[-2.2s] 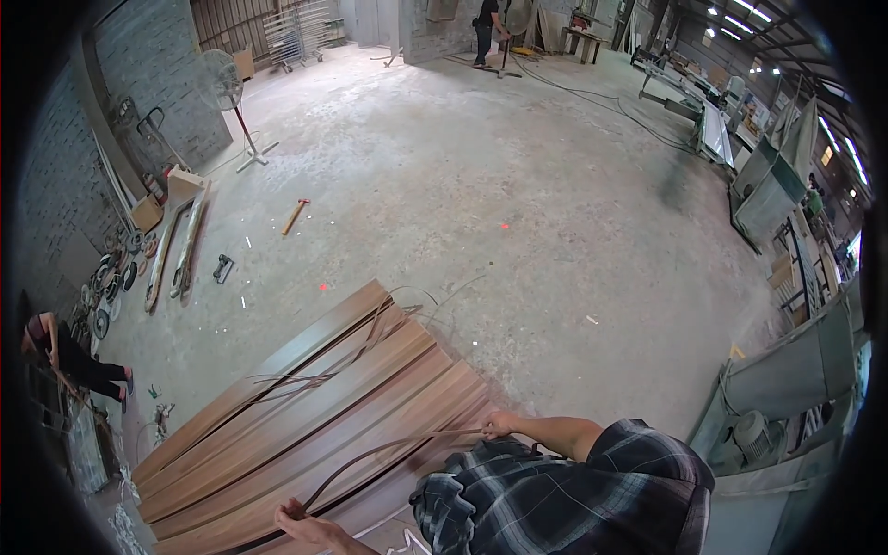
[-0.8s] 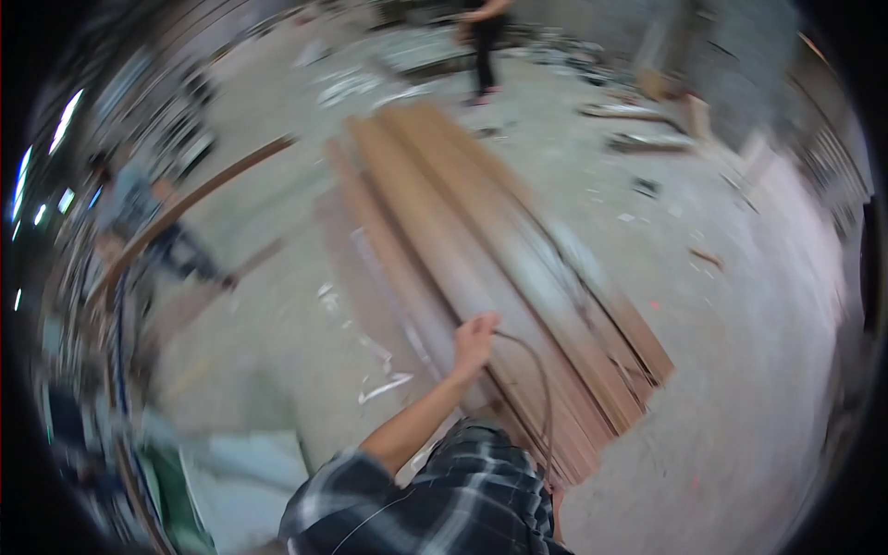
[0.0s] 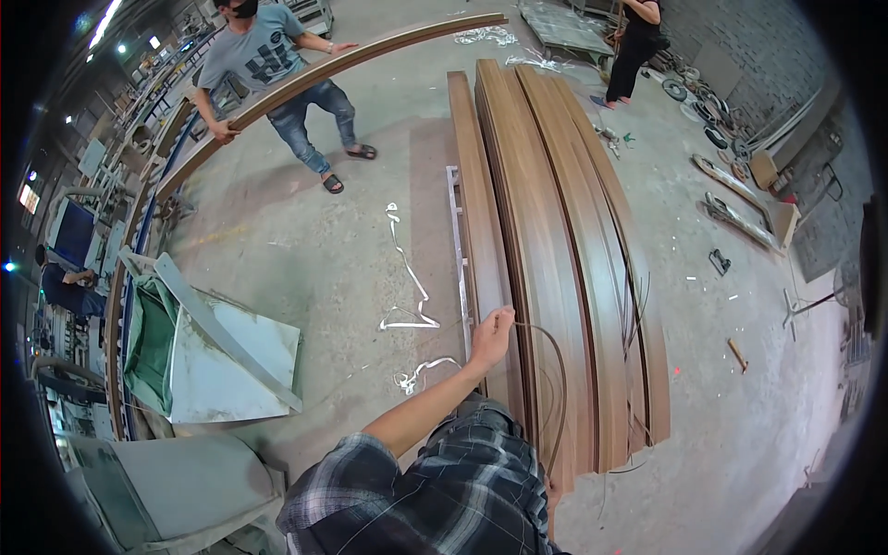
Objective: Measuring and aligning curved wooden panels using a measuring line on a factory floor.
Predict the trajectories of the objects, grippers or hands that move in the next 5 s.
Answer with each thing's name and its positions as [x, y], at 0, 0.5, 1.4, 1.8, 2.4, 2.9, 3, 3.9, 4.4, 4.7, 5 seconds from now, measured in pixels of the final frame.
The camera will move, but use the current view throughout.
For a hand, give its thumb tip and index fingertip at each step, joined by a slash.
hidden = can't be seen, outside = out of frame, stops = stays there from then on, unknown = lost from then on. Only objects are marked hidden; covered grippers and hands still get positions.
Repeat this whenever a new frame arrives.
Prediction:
thin brown edge-banding strip: [565, 382] [566, 378] [624, 442] [626, 439] [590, 472] [550, 485] [549, 486] [570, 451] [588, 420] [591, 393] [575, 382]
left hand: [506, 312]/[509, 311] [492, 321]/[498, 318] [545, 394]/[554, 401] [539, 436]/[542, 444] [494, 384]/[501, 355] [494, 381]/[502, 360] [493, 379]/[504, 358] [489, 393]/[499, 370] [478, 429]/[462, 424] [482, 425]/[467, 419] [489, 418]/[474, 412]
right hand: [542, 477]/[543, 477] [549, 472]/[547, 468] [576, 474]/[566, 472] [582, 467]/[571, 465] [558, 519]/[545, 523] [533, 510]/[525, 518] [535, 509]/[527, 516] [539, 502]/[530, 509] [545, 490]/[538, 497] [547, 479]/[544, 485] [546, 463]/[548, 468]

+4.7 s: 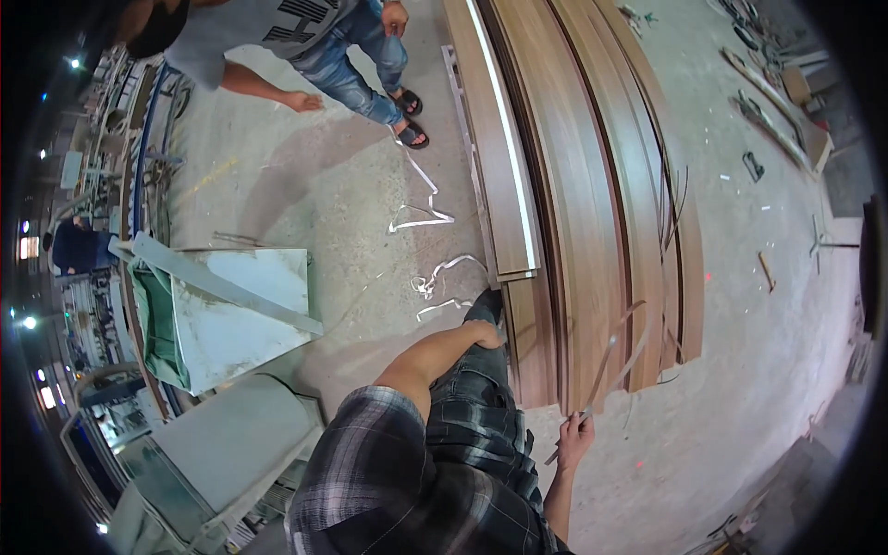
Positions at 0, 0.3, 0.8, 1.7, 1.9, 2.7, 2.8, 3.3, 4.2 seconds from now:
thin brown edge-banding strip: [627, 314] [611, 303] [529, 309] [479, 320] [481, 315] [401, 337] [400, 335] [415, 357] [400, 347]
left hand: [506, 341]/[489, 333] [511, 337]/[495, 327] [530, 274]/[559, 281] [446, 342]/[452, 351] [430, 334]/[436, 349] [416, 308]/[417, 310] [415, 311]/[413, 306] [394, 311]/[395, 315] [324, 310]/[332, 308]
right hand: [575, 414]/[571, 421] [575, 398]/[576, 403] [559, 397]/[562, 392] [537, 405]/[537, 398] [527, 402]/[528, 402] [411, 378]/[417, 372] [406, 380]/[412, 373] [484, 429]/[492, 423] [586, 389]/[588, 387]

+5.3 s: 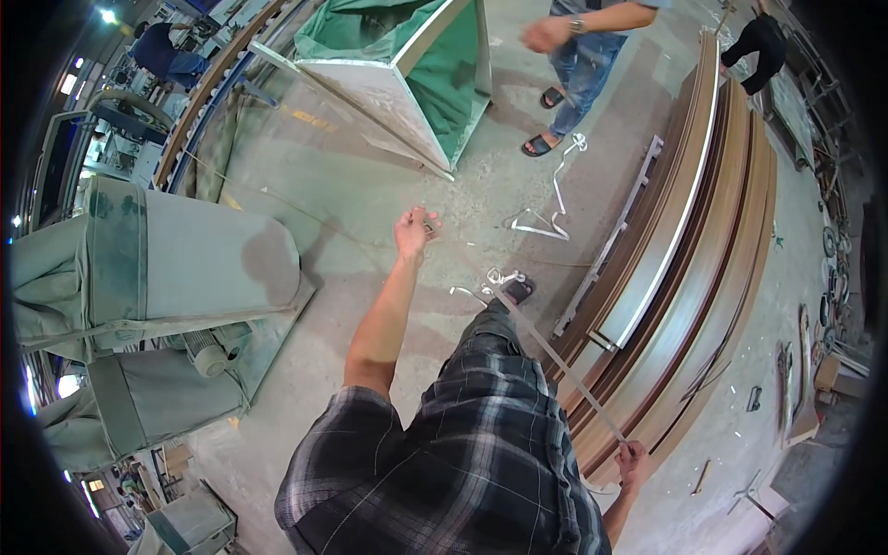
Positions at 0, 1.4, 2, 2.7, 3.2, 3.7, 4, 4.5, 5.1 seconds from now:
thin brown edge-banding strip: [524, 322] [536, 306] [499, 348] [473, 351] [465, 339] [466, 338] [462, 335] stops
left hand: [422, 209]/[427, 208] [518, 177]/[520, 185] [455, 251]/[451, 254] [381, 297]/[387, 297] [378, 293]/[384, 294] [384, 295]/[389, 300] [378, 300]/[384, 306] [377, 301]/[384, 305] [383, 308]/[389, 312]
right hand: [623, 447]/[625, 451] [523, 457]/[531, 463] [529, 460]/[538, 461] [517, 447]/[526, 444] [516, 436]/[524, 433] [515, 433]/[524, 432] [516, 428]/[522, 430] [517, 428]/[515, 436] [520, 423]/[524, 426]

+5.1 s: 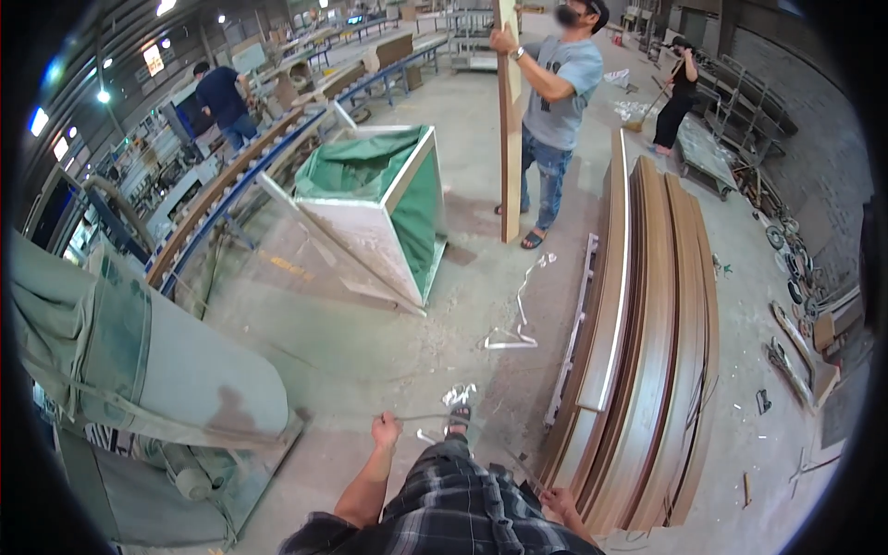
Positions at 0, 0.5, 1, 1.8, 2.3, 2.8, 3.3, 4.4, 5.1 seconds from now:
thin brown edge-banding strip: [469, 422] [470, 420] [464, 436] [467, 443] [465, 442] [476, 434] [469, 437] [465, 435] [466, 425]
left hand: [390, 412]/[394, 417] [390, 404]/[394, 408] [380, 428]/[382, 432] [389, 436]/[391, 441] [386, 439]/[390, 446] [389, 433]/[393, 439] [387, 434]/[392, 440] [393, 434]/[397, 440] [396, 422]/[400, 428]
right hand: [542, 495]/[546, 498] [537, 496]/[543, 501] [534, 494]/[535, 498] [540, 501]/[541, 505] [545, 496]/[546, 499] [562, 476]/[562, 471] [553, 477]/[551, 472] [558, 467]/[553, 466] [576, 466]/[554, 450]

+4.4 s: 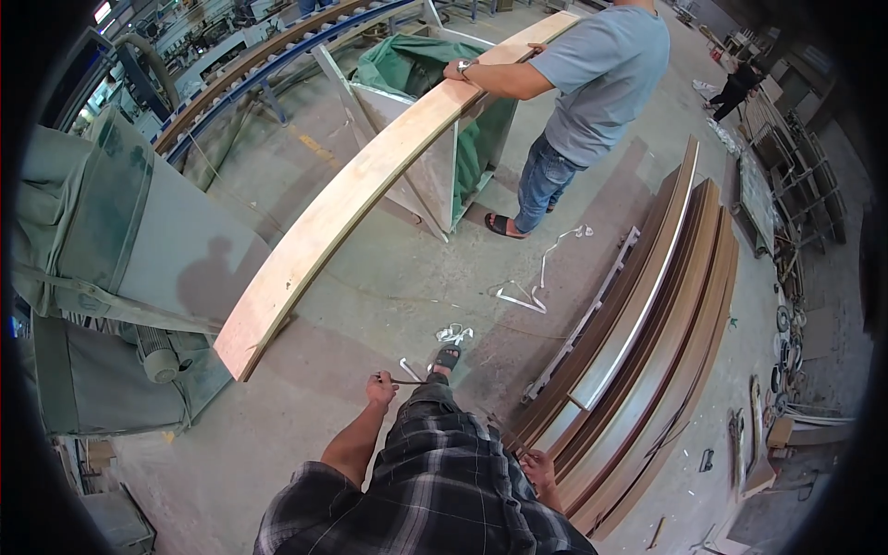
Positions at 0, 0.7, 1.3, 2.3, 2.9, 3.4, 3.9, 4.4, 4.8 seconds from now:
thin brown edge-banding strip: [458, 393] [464, 385] [464, 398] [483, 395] [472, 438] [456, 442] stops
left hand: [385, 369]/[387, 376] [392, 358]/[394, 364] [404, 343]/[404, 349] [414, 336]/[410, 339] [389, 408]/[388, 407] [384, 414]/[384, 413] [376, 419]/[376, 423] [388, 418]/[388, 420] [380, 428]/[381, 429]
right hand: [533, 455]/[528, 451] [556, 467]/[538, 439] [534, 451]/[539, 439] [516, 463]/[523, 453] [505, 500]/[511, 491] [497, 494]/[497, 490] [501, 496]/[504, 489] stops

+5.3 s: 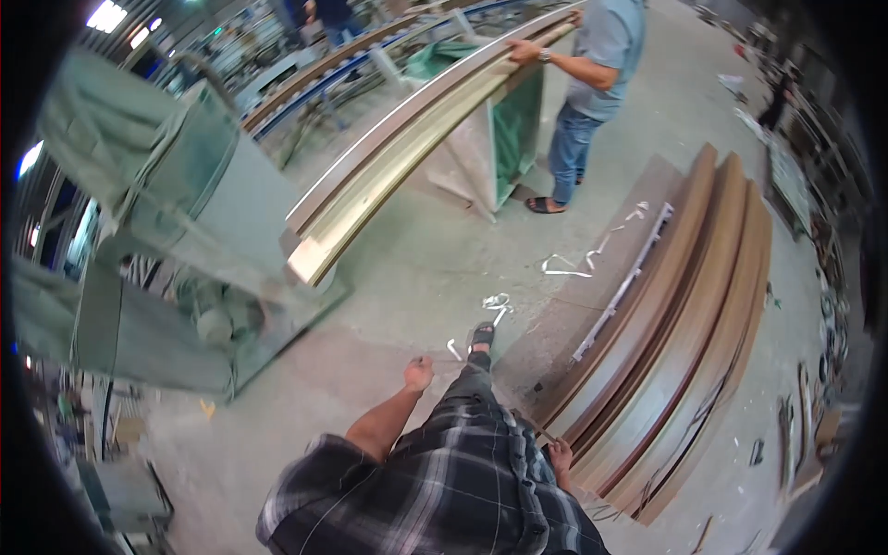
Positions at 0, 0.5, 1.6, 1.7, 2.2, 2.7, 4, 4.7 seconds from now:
thin brown edge-banding strip: [488, 384] [472, 366] [512, 396] [511, 398] [508, 393] [506, 391] [512, 398] [513, 401]
left hand: [428, 358]/[426, 361] [404, 354]/[406, 359] [298, 254]/[303, 256] [297, 254]/[299, 256] [304, 253]/[302, 256] [306, 265]/[291, 260] [287, 275]/[291, 276] [285, 294]/[294, 290]
right hand: [553, 444]/[559, 435] [559, 441]/[564, 433] [565, 432]/[568, 425] [565, 432]/[568, 425] [558, 431]/[562, 426] [556, 431]/[557, 427] [561, 430]/[564, 425] [562, 427]/[563, 423]

